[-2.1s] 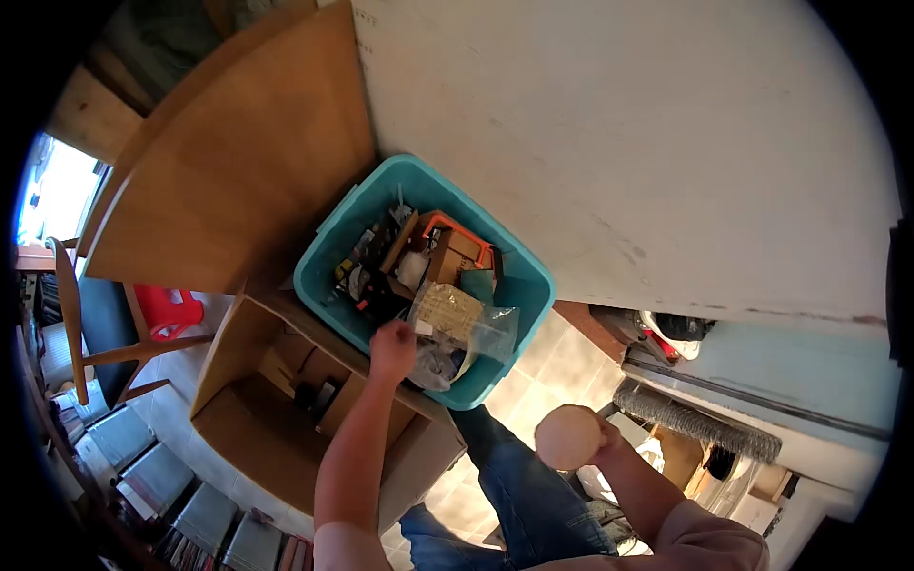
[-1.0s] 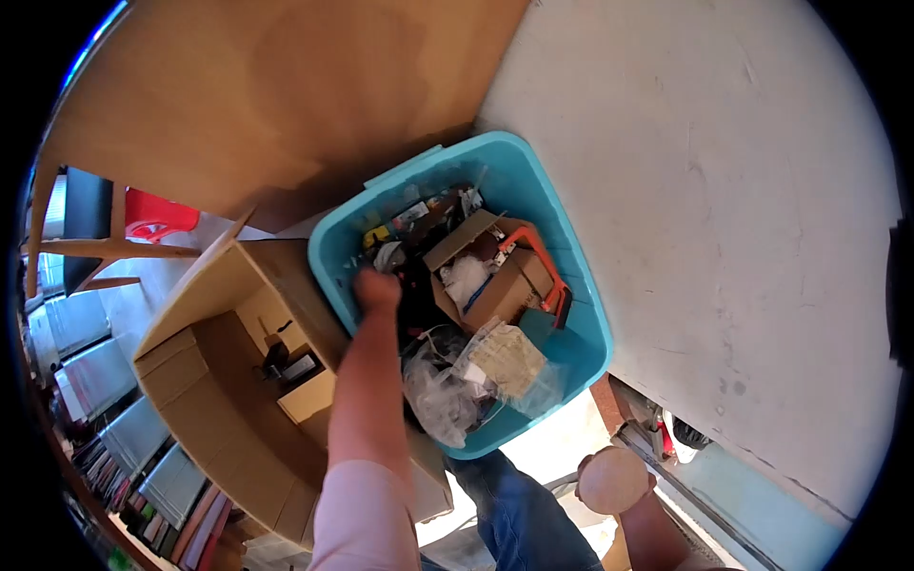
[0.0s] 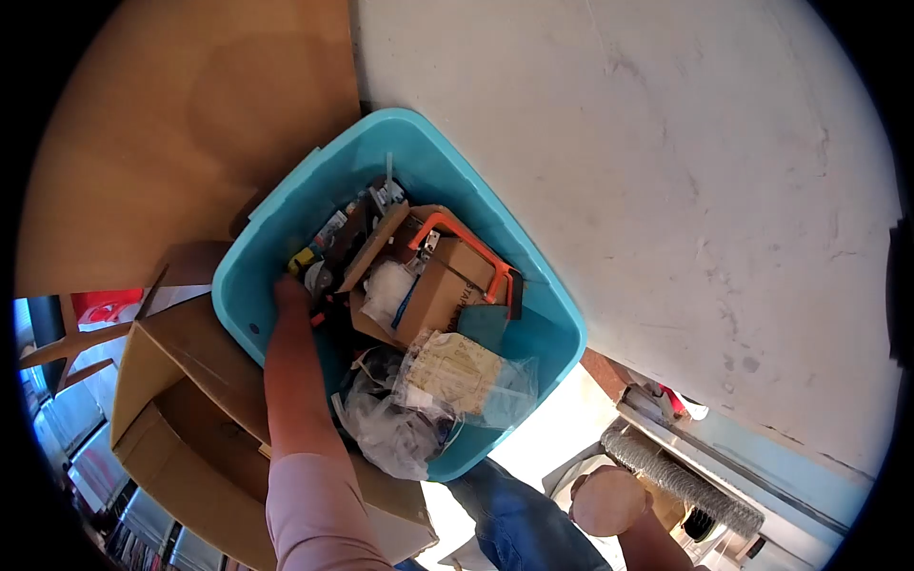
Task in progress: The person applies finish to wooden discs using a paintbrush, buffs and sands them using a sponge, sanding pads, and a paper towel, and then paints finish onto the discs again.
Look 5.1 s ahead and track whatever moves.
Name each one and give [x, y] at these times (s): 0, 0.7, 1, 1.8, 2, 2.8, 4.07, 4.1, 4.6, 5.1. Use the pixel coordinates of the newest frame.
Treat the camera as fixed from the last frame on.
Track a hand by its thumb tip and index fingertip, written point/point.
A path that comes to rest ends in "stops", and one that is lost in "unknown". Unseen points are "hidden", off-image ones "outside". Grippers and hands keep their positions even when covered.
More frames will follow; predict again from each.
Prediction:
round wooden disc: [607, 501] [608, 497] [610, 516] [610, 547] [611, 563] hidden outside outside outside outside
red sanding disc with white backing: hidden hidden [288, 274] [265, 296] [289, 326] hidden outside outside outside outside
left hand: [298, 284]/[292, 281] [313, 292]/[299, 285] [277, 285]/[270, 280] [267, 292]/[259, 281] [275, 341]/[267, 327] unknown
right hand: [649, 500]/[602, 472] [643, 482]/[600, 468] [649, 504]/[599, 484] [647, 534]/[599, 521] [647, 554]/[598, 539] unknown

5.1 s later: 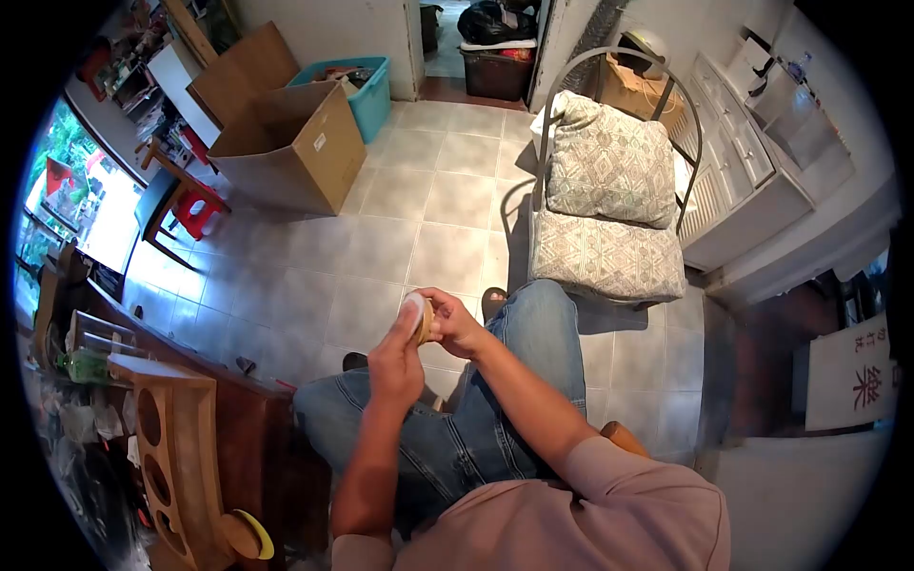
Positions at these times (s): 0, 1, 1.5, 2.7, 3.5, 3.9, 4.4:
round wooden disc: [426, 318] [425, 333] [426, 339] [429, 321] [422, 328] [428, 327] [434, 330]
red sanding disc with white backing: [413, 318] [410, 329] [405, 326] [431, 344] [438, 340] [437, 329] [451, 344]
left hand: [411, 337]/[414, 306] [419, 356]/[422, 326] [409, 354]/[411, 324] [431, 362]/[443, 333] [429, 352]/[436, 326] [436, 347]/[440, 319] [448, 359]/[446, 329]
right hand: [427, 321]/[412, 295] [431, 337]/[406, 312] [440, 342]/[408, 322] [451, 300]/[418, 311] [448, 301]/[414, 318] [445, 305]/[422, 323] [447, 306]/[424, 325]

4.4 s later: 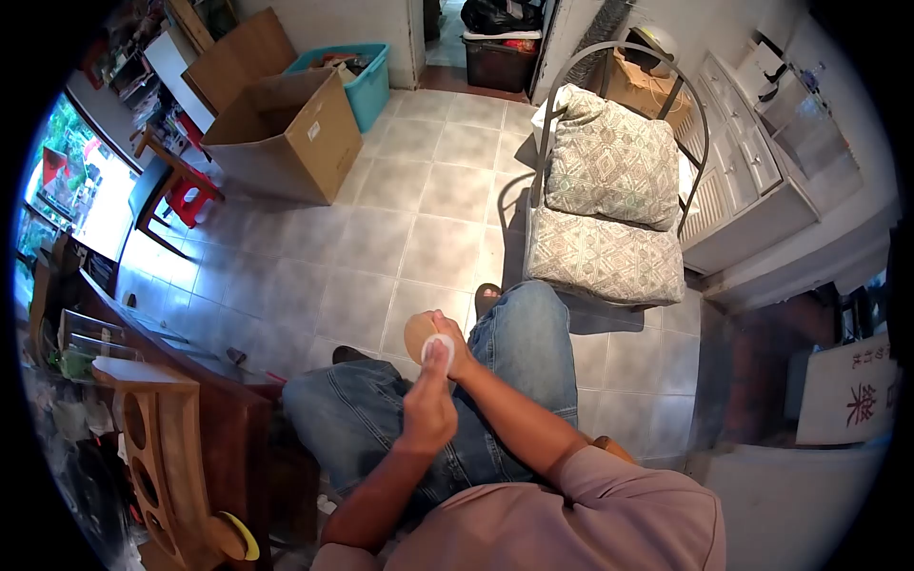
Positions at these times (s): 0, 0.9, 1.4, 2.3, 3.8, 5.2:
red sanding disc with white backing: [437, 353] [424, 351] [443, 366] [429, 382] [428, 368] [424, 385]
left hand: [434, 368]/[433, 338] [420, 368]/[422, 337] [432, 379]/[440, 348] [428, 407]/[438, 378] [430, 390]/[434, 361] [440, 413]/[445, 387]
right hand: [435, 310]/[412, 328] [426, 305]/[400, 324] [455, 302]/[417, 310] [427, 311]/[400, 332] [436, 316]/[401, 329] [463, 319]/[417, 309]

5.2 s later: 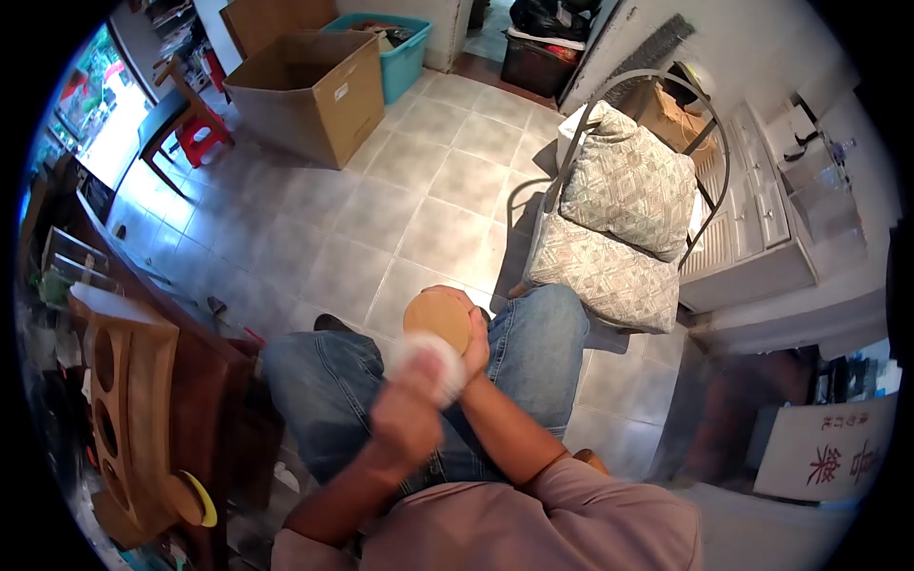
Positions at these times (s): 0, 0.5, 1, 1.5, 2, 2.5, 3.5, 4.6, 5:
round wooden disc: [437, 320] [422, 326] [431, 332] [421, 329] [428, 332] [451, 332] [444, 304] [438, 263] [458, 260]
red sanding disc with white backing: [426, 370] [416, 377] [391, 352] [435, 387] [395, 356] [338, 358] [463, 414] hidden hidden
left hand: [438, 402]/[449, 376] [422, 402]/[435, 377] [413, 390]/[420, 364] [421, 406]/[441, 383] [390, 382]/[404, 356] [329, 378]/[327, 347] [450, 433]/[464, 413] unknown
right hand: [477, 309]/[430, 290] [456, 303]/[414, 297] [456, 305]/[416, 300] [450, 305]/[413, 298] [455, 298]/[411, 297] [478, 294]/[425, 311] [470, 287]/[434, 286] [457, 250]/[427, 247] [480, 249]/[451, 244]

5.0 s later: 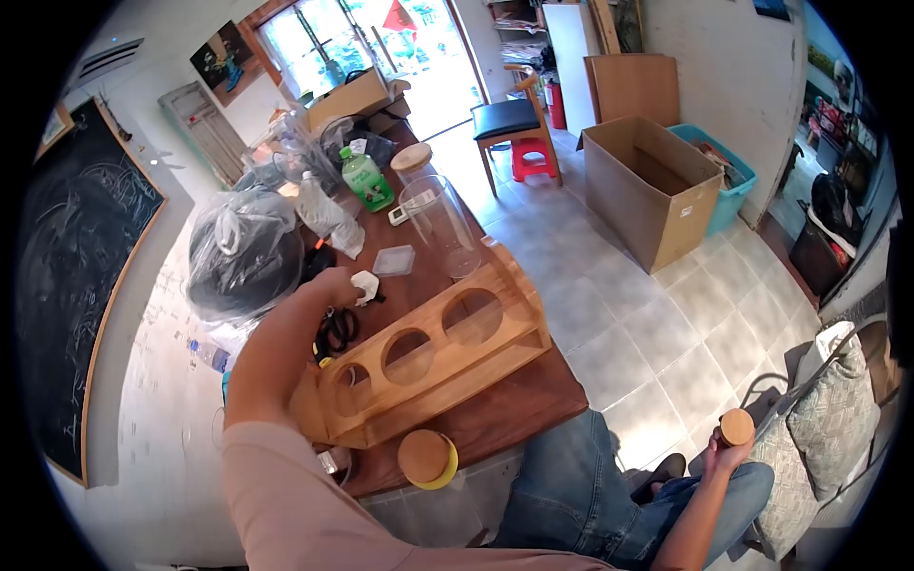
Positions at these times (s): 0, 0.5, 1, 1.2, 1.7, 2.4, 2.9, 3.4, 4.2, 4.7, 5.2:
round wooden disc: [735, 427] [694, 387] [691, 407] [695, 435] [699, 435] [690, 415] [674, 457] [674, 423] [583, 481] [528, 512] [518, 512]
crumpled white paper towel: [366, 285] [352, 204] [695, 433] [687, 414] [641, 425] [684, 464] [606, 408] [343, 247] [345, 297] stops
teal-handled paintbrush: [327, 461] [327, 461] [327, 461] [327, 461] [327, 461] [327, 461] [327, 461] [327, 461] [313, 473] [289, 475] [290, 475]
left hand: [361, 300]/[351, 296] [350, 213]/[342, 210] [710, 445]/[724, 432] [707, 440]/[724, 430] [677, 448]/[695, 431] [692, 484]/[707, 468] [620, 463]/[635, 439] [355, 317]/[339, 297] [286, 476]/[296, 476] [260, 469]/[270, 468] [260, 480]/[268, 475]
right hand: [752, 427]/[739, 412] [723, 378]/[692, 363] [716, 390]/[693, 384] [716, 402]/[693, 398] [717, 407]/[696, 415] [709, 393]/[686, 399] [698, 422]/[660, 441] [700, 405]/[667, 403] [616, 463]/[574, 451] [560, 500]/[524, 481] [552, 507]/[516, 484]

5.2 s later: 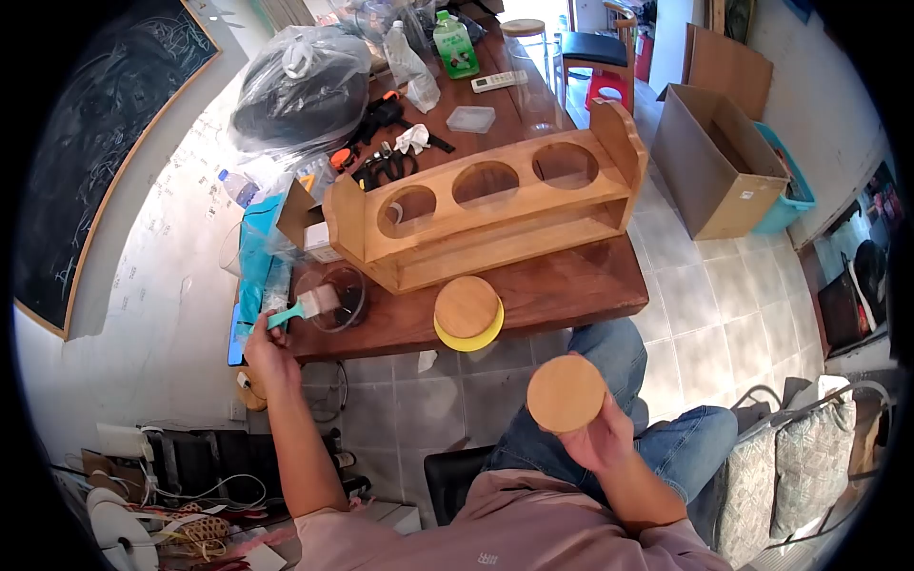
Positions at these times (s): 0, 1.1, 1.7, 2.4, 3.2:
round wooden disc: [566, 394] [486, 432] [431, 408] [476, 392] [496, 415]
teal-handled paintbrush: [299, 308] [275, 315] [259, 317] [377, 389] [412, 418]
left hand: [259, 315]/[270, 310] [237, 309]/[246, 311] [225, 311]/[233, 311] [307, 379]/[319, 380] [338, 411]/[350, 410]
right hand: [609, 394]/[568, 360] [529, 435]/[492, 404] [463, 404]/[431, 380] [519, 384]/[464, 359] [536, 413]/[480, 379]

